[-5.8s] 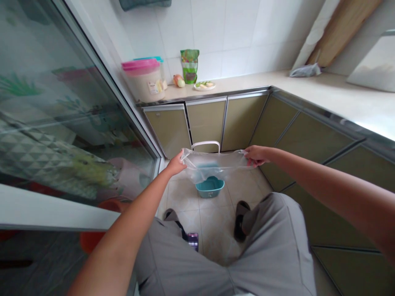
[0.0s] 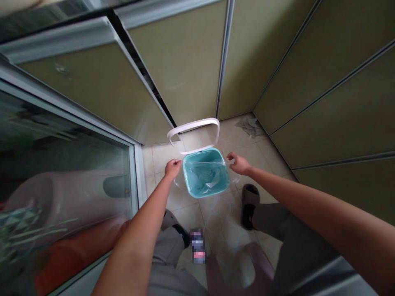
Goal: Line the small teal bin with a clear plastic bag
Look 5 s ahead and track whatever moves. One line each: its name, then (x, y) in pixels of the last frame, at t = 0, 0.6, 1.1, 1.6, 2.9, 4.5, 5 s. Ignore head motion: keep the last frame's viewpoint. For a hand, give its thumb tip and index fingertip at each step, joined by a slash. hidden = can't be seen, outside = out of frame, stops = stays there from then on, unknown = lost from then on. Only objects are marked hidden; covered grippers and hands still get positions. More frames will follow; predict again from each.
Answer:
white hinged bin rim: (194, 136) (194, 136) (194, 136) (194, 136) (194, 136) (204, 171) (203, 172)
left hand: (181, 162)/(181, 164) (179, 160)/(180, 162) (185, 157)/(185, 159) (181, 168)/(181, 168) (172, 166)/(170, 161) (191, 193)/(185, 175) (191, 194)/(184, 176)
right hand: (231, 166)/(227, 159) (228, 156)/(228, 158) (219, 153)/(221, 156) (229, 165)/(231, 169) (230, 162)/(233, 155) (198, 179)/(199, 172) (207, 184)/(205, 175)

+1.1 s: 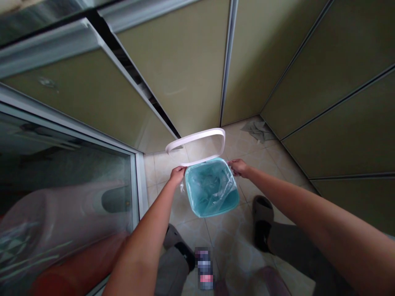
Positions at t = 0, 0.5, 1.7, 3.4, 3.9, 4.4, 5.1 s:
clear plastic bag: (211, 186) (210, 185) (210, 185) (216, 186) (214, 183) (213, 182) (212, 196)
white hinged bin rim: (196, 147) (196, 147) (196, 147) (210, 186) (209, 187) (208, 187) (213, 206)
left hand: (188, 168)/(188, 169) (183, 180)/(184, 179) (173, 179)/(171, 174) (194, 212)/(187, 189) (194, 212)/(187, 190) (194, 212)/(187, 190) (199, 236)/(197, 218)
right hand: (225, 162)/(227, 166) (237, 176)/(239, 180) (239, 173)/(241, 165) (202, 190)/(203, 182) (213, 197)/(210, 186) (204, 195)/(207, 188) (260, 243)/(254, 237)

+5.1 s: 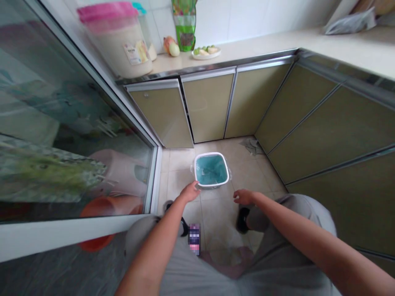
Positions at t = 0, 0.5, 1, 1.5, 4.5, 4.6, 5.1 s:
clear plastic bag: (211, 170) (211, 170) (211, 170) (211, 170) (211, 169) (211, 169) (220, 190)
white hinged bin rim: (211, 169) (211, 169) (211, 169) (211, 170) (208, 142) stops
left hand: (199, 191)/(199, 184) (201, 175)/(165, 135) (195, 135)/(177, 116) (193, 177)/(193, 174) (195, 169)/(192, 171) (195, 169)/(192, 172) (183, 193)/(187, 188)
right hand: (236, 201)/(234, 200) (265, 163)/(278, 122) (225, 144)/(237, 119) (223, 184)/(219, 183) unknown

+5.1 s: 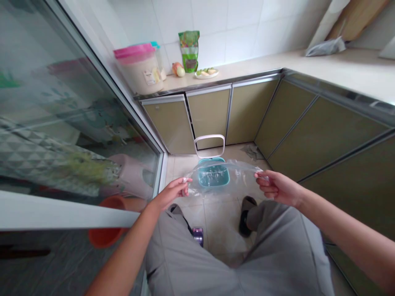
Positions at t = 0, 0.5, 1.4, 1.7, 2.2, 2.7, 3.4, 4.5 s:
clear plastic bag: (219, 178) (223, 193) (213, 209) (214, 200) (212, 200) (210, 191) (203, 188) (217, 202)
white hinged bin rim: (210, 146) (210, 146) (210, 146) (210, 146) (210, 146) (210, 146) (210, 155) (214, 170)
left hand: (189, 183)/(192, 181) (182, 184)/(185, 173) (206, 209)/(203, 213) (202, 190)/(200, 192) unknown
right hand: (257, 174)/(258, 176) (266, 180)/(268, 182) unknown

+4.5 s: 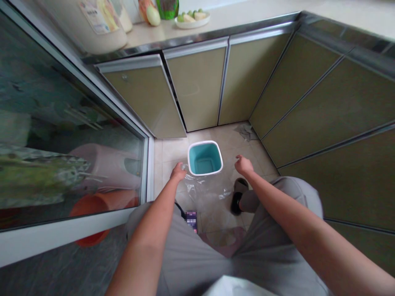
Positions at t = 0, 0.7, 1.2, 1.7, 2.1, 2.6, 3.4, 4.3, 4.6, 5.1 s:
clear plastic bag: (209, 189) (204, 189) (202, 191) (202, 188) (202, 188) (202, 188) (198, 188) (202, 184) stops
white hinged bin rim: (205, 158) (205, 158) (205, 158) (205, 158) (205, 158) (204, 158) (202, 155) (197, 127) (198, 124) (197, 124)
left hand: (187, 172)/(183, 164) (181, 169)/(180, 166) (181, 157)/(176, 169) unknown
right hand: (237, 163)/(236, 158) (233, 168)/(232, 166) (229, 153)/(233, 163) (259, 78)/(243, 122) (240, 98)/(234, 119) (215, 170)/(214, 168) (217, 165)/(216, 166) (206, 113)/(206, 115) (207, 110)/(206, 112) (214, 110)/(217, 108)

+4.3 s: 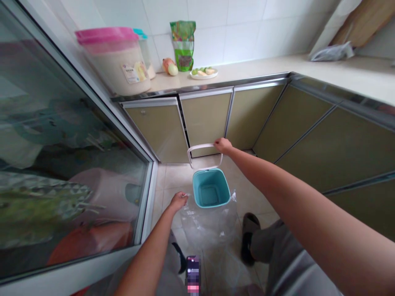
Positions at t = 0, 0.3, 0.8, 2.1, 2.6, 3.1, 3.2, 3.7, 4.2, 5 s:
clear plastic bag: (210, 221) (209, 218) (209, 219) hidden (220, 250) (230, 236) (228, 223) (218, 187) (216, 186) (218, 183)
right hand: (214, 144)/(214, 146) (215, 142)/(214, 143) (222, 142)/(224, 139) unknown

